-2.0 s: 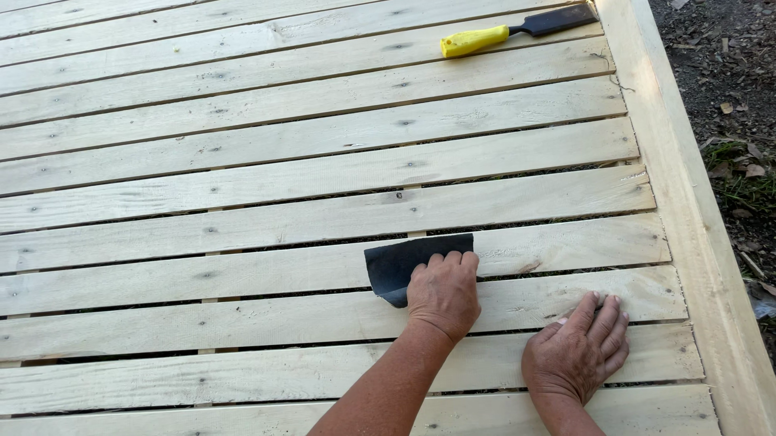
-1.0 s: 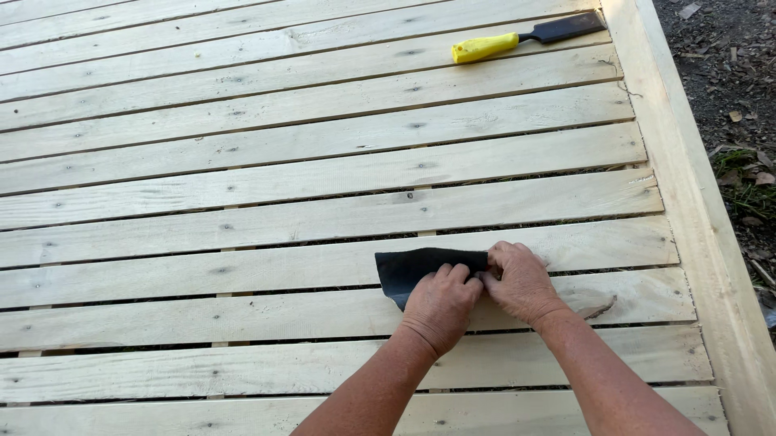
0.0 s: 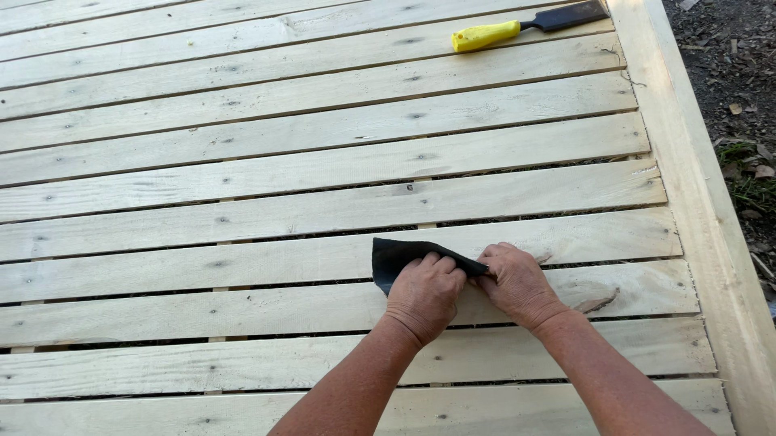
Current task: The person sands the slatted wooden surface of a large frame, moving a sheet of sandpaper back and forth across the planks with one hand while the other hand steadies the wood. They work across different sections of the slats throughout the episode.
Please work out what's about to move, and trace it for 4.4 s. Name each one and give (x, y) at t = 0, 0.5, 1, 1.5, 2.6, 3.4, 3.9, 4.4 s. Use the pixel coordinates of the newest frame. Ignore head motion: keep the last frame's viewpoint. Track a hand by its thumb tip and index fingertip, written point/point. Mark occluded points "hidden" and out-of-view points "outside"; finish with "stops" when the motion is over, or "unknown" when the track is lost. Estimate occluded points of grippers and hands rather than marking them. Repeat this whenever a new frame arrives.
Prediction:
black sandpaper sheet: (422, 258) (441, 255) (485, 250) (524, 246) (566, 240) (452, 249) (560, 243) (579, 233)
left hand: (445, 288)/(454, 285) (470, 283)/(473, 279) (513, 277)/(516, 280) (556, 276)/(558, 278) (603, 279)/(610, 278) (479, 276)/(487, 282) (601, 274)/(601, 276) (618, 270)/(623, 273)
right hand: (475, 277)/(476, 276) (513, 285)/(528, 239) (582, 309)/(617, 283) (575, 308)/(609, 281) (573, 309)/(608, 280) (615, 319)/(631, 284) stops

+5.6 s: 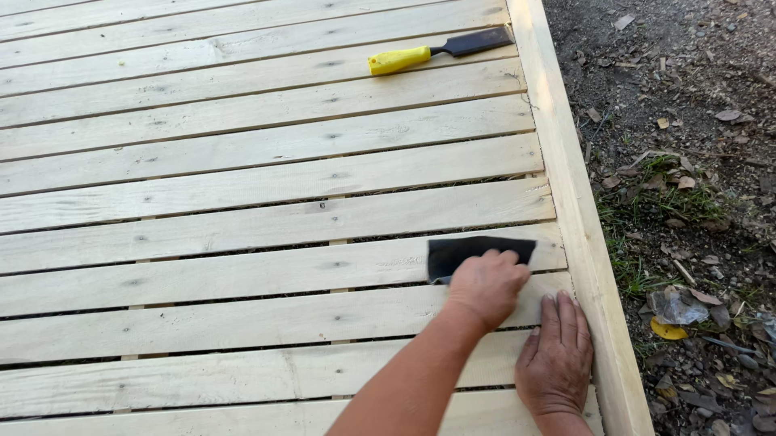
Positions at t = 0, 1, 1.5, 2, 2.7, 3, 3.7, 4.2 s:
black sandpaper sheet: (477, 257) (431, 259) (390, 262) (347, 268) (319, 267) (303, 268) (173, 266) (216, 282)
left hand: (508, 283)/(513, 282) (455, 283)/(465, 285) (413, 288)/(422, 288) (366, 291)/(376, 287) (337, 287)/(344, 284) (324, 286)/(337, 275) (213, 289)/(218, 291) (263, 288)/(258, 254)
right hand: (535, 331)/(551, 296) (538, 327)/(555, 294) (540, 327)/(554, 292) (545, 326)/(559, 292) (550, 315)/(572, 287) (460, 325)/(504, 301) (463, 326)/(508, 302) (460, 333)/(506, 308)

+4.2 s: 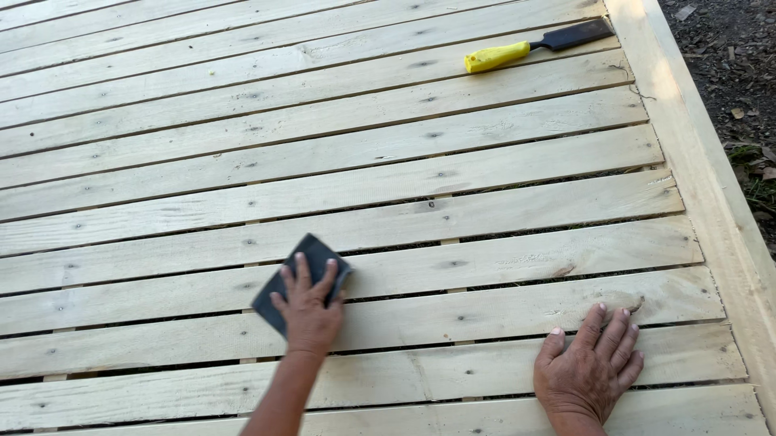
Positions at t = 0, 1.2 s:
black sandpaper sheet: (302, 286) (508, 295)
left hand: (347, 292)/(340, 257) (545, 334)/(552, 293)
right hand: (556, 333)/(606, 306) (533, 333)/(591, 307)

